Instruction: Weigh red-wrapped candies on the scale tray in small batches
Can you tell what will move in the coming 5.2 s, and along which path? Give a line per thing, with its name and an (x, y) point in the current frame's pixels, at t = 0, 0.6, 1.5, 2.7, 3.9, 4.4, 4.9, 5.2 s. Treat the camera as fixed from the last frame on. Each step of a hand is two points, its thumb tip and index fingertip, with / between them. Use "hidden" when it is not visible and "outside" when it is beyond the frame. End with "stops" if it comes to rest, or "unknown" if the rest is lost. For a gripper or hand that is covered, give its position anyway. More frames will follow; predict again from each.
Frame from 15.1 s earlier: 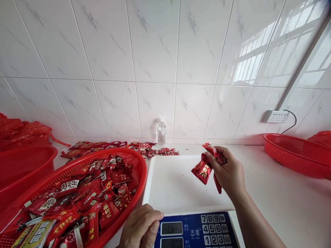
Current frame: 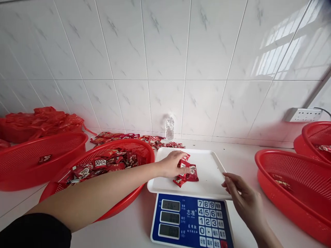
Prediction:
red candy packet with white label: (183, 167) (188, 174) stops
handful of red candy packets: hidden hidden hidden hidden hidden (132, 148) (131, 143) (130, 139)
left hand: (192, 171)/(189, 157) (176, 154)/(176, 147) (139, 172)/(143, 166) (141, 182)/(146, 171) (134, 170)/(142, 165) (136, 153)/(135, 146) (139, 145)/(138, 138) (138, 140)/(136, 133)

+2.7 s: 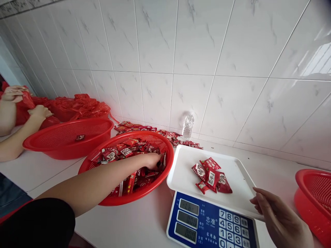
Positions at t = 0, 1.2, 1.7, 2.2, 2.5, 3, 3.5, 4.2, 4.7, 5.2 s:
dark red packet with cream emblem: (200, 171) (200, 171) (200, 171) (200, 171) (200, 171) (200, 171) (200, 171) (200, 171) (211, 161) (229, 144)
handful of red candy packets: hidden hidden (152, 138) (153, 133) (154, 130) (142, 134) (173, 152) (170, 150) (178, 149) (191, 152)
left hand: (158, 172)/(162, 163) (152, 160)/(159, 156) (156, 144)/(155, 137) (161, 137)/(160, 130) (161, 132)/(160, 125) (143, 131)/(143, 127) (166, 141)/(174, 135) (167, 140)/(174, 132) (170, 137)/(180, 134) (188, 144)/(190, 138)

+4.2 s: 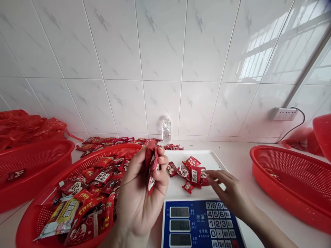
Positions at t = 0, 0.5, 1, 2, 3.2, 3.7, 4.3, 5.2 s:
dark red packet with cream emblem: (172, 169) (188, 159) (206, 147) (194, 161) (177, 157) (181, 160) (183, 163) (184, 164)
handful of red candy packets: (152, 165) (160, 162) (173, 161) (185, 175) (167, 171) (169, 172) (172, 176) (171, 177)
left hand: (147, 155)/(152, 147) (149, 151)/(160, 146) (169, 154)/(170, 147) (186, 156)/(183, 154) (168, 155)/(164, 149) (168, 158)/(165, 147) (171, 156)/(169, 148) (171, 156)/(167, 149)
right hand: (211, 180)/(205, 174) (161, 175)/(163, 168) (212, 147)/(203, 138) (204, 167)/(201, 154) (208, 164)/(201, 157) (267, 163)/(263, 155) (185, 194)/(180, 164) (196, 159)/(195, 156)

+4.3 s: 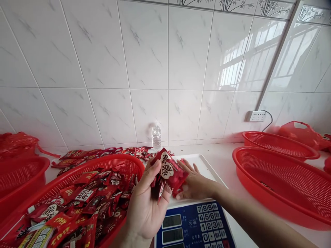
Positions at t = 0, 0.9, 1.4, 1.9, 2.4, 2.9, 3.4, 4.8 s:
handful of red candy packets: (161, 185) (160, 186) (161, 187) (159, 188) (161, 188) (184, 174) (182, 182) (183, 176)
left hand: (159, 164)/(157, 156) (160, 165)/(155, 158) (163, 164)/(157, 160) (161, 165)/(156, 159) (165, 163)/(160, 159) (190, 175)/(189, 176) (182, 194)/(183, 173) (178, 186)/(185, 187)
right hand: (177, 203)/(171, 172) (187, 165)/(185, 163) (252, 154)/(252, 156) (191, 178)/(185, 168) (193, 173)/(187, 170) (248, 168)/(245, 162) (194, 191)/(185, 180) (194, 180)/(180, 179)

